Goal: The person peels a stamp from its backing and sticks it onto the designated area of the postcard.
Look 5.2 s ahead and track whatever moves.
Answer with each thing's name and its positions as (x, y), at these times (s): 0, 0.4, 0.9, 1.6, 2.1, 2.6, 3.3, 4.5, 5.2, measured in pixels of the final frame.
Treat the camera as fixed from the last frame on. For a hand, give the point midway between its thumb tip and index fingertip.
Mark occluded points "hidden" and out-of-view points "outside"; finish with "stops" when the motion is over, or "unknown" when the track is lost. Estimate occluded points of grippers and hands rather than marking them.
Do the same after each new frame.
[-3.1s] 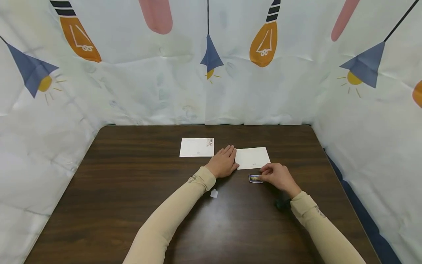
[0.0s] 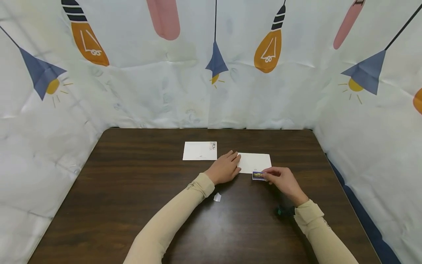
blue and yellow picture stamp: (260, 176) (258, 175) (255, 174) (252, 174) (251, 172) stops
left hand: (235, 163) (235, 164) (241, 170) (242, 174) (241, 171) stops
right hand: (257, 176) (256, 174) (254, 174) (251, 174) (254, 170) (253, 174) (251, 176) (252, 170) (253, 168)

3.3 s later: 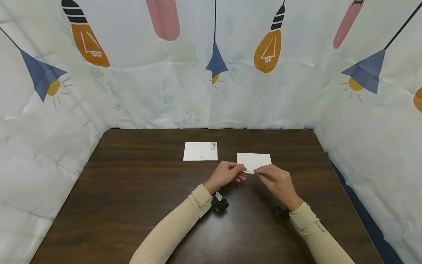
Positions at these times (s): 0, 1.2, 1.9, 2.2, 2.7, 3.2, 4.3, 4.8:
right hand: (251, 175) (252, 170) (253, 168) (249, 171) (243, 174) stops

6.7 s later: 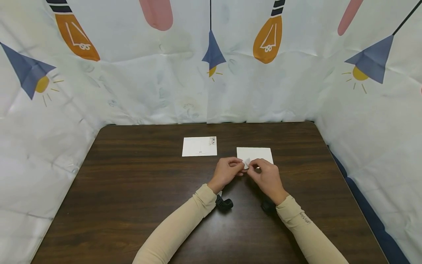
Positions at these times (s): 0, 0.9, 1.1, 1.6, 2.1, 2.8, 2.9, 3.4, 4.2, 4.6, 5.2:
blue and yellow picture stamp: (245, 164) (245, 164) (245, 165) (244, 164) (240, 163) (237, 163) (237, 164) (238, 164) (244, 166) stops
white stamp backing paper: (248, 162) (254, 161) (256, 160) (258, 161) (250, 178) (244, 195) stops
left hand: (239, 165) (237, 165) (236, 165) (233, 165) (229, 164) (226, 164) (226, 164) (227, 165) (232, 166) stops
right hand: (245, 167) (255, 161) (257, 160) (260, 161) (251, 177) (245, 193) (245, 193) (247, 182) (249, 171) stops

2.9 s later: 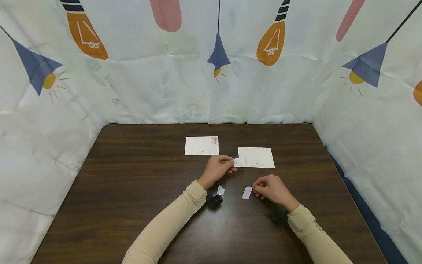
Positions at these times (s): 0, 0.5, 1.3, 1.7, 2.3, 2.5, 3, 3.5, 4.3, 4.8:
blue and yellow picture stamp: (239, 162) (241, 163) (246, 164) (247, 165) (248, 165) (248, 165) (253, 160) (260, 152) (265, 147) (266, 146)
left hand: (229, 163) (230, 163) (235, 164) (236, 164) (237, 165) (239, 167) (239, 167) (239, 158) stops
right hand: (248, 190) (250, 180) (252, 169) (250, 170) (249, 170) (251, 168) (254, 160) (261, 152) (265, 146) (266, 145)

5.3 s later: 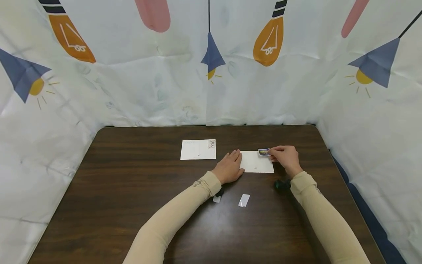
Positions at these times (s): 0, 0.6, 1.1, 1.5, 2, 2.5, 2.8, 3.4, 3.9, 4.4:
right hand: (265, 151) (265, 153) (265, 153) (265, 153) (265, 154) (264, 155) (265, 153) (256, 155) (250, 162) (249, 164)

